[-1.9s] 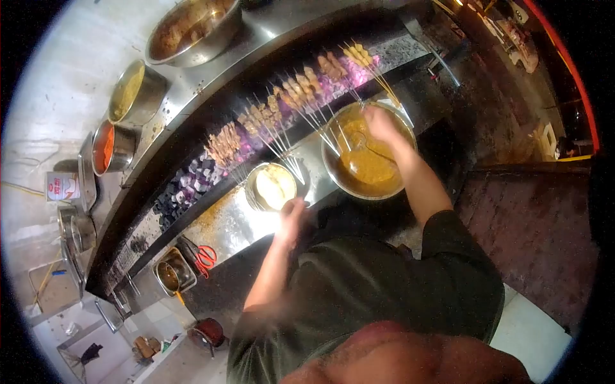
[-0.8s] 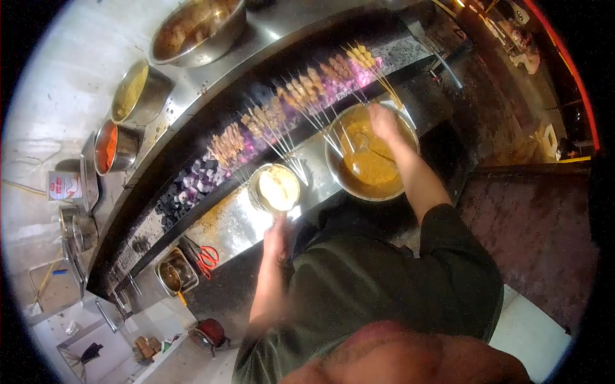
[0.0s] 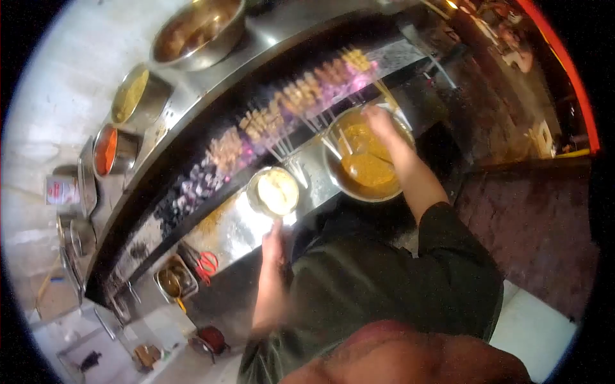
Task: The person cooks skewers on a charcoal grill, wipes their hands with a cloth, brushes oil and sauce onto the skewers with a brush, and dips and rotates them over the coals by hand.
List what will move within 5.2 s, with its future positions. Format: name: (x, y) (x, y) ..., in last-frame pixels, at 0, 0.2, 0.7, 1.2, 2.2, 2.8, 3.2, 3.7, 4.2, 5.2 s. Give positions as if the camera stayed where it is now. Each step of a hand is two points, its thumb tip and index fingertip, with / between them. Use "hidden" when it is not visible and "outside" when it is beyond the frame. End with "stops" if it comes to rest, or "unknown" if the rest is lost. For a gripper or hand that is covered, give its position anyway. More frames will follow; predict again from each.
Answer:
left hand: (277, 219)/(285, 224) (280, 224)/(284, 223) (276, 224)/(280, 220) (280, 236)/(289, 232) (335, 219)/(340, 222) (321, 254)/(324, 256) (325, 261)/(331, 263) (328, 265)/(331, 269) (329, 268)/(327, 270) (329, 267)/(333, 271)
right hand: (365, 111)/(362, 114) (364, 114)/(361, 114) (365, 112)/(362, 114) (342, 163)/(334, 149) (431, 111)/(428, 104) (419, 115)/(420, 109) (407, 113)/(411, 105) (375, 116)/(379, 101) (365, 111)/(367, 106) (370, 105)/(365, 109)

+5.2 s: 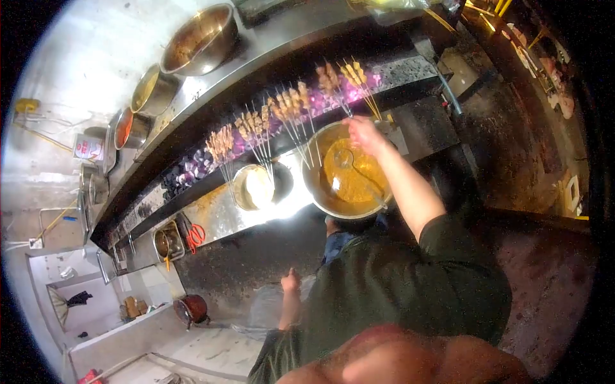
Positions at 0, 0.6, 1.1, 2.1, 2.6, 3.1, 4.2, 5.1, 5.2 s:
right hand: (349, 121)/(345, 124) (354, 123)/(356, 127) (348, 124)/(348, 124) (368, 118)/(379, 102) (375, 113)/(374, 113) (368, 118)/(363, 119) (371, 116)/(364, 120) stops

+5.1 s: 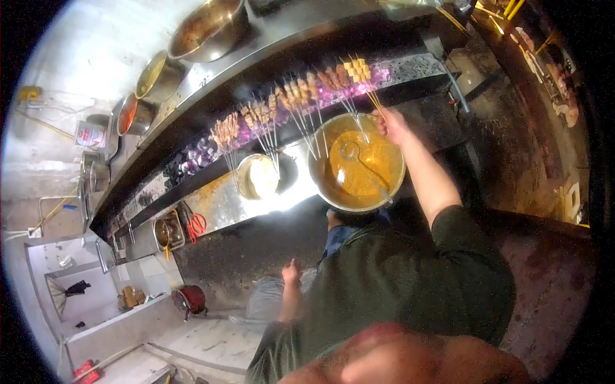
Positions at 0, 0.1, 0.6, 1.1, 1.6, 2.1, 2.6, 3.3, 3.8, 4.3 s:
bunch of pale pink meat skewers: (226, 132) (226, 132) (226, 132) (226, 132) (224, 133) (215, 130) (218, 135) (220, 133) (212, 136) (212, 137)
left hand: (293, 259)/(297, 263) (294, 258)/(298, 261) (298, 260)/(299, 264) (275, 249)/(280, 255) (240, 168)/(230, 171) (234, 165)/(238, 169) (232, 164)/(241, 163) (237, 169)/(236, 175) (227, 168)/(236, 170) (225, 175)/(233, 175)
right hand: (381, 108)/(375, 114) (381, 108)/(375, 114) (383, 109)/(379, 116) (447, 126)/(444, 126) (457, 222)/(449, 225) (427, 238)/(422, 246) (422, 235)/(417, 235) (330, 229)/(336, 222) (257, 205)/(260, 198) (228, 170)/(231, 172)

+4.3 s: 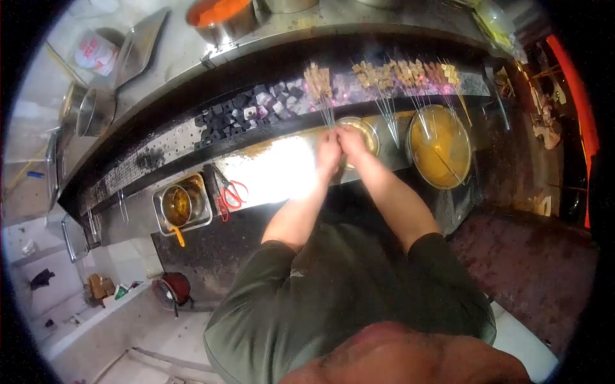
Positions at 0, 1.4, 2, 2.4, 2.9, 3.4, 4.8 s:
right hand: (337, 127)/(332, 129) (352, 116)/(352, 118) (337, 122)/(338, 127) (343, 119)/(344, 123) (337, 119)/(336, 124) (346, 117)/(347, 121) (343, 117)/(345, 123)

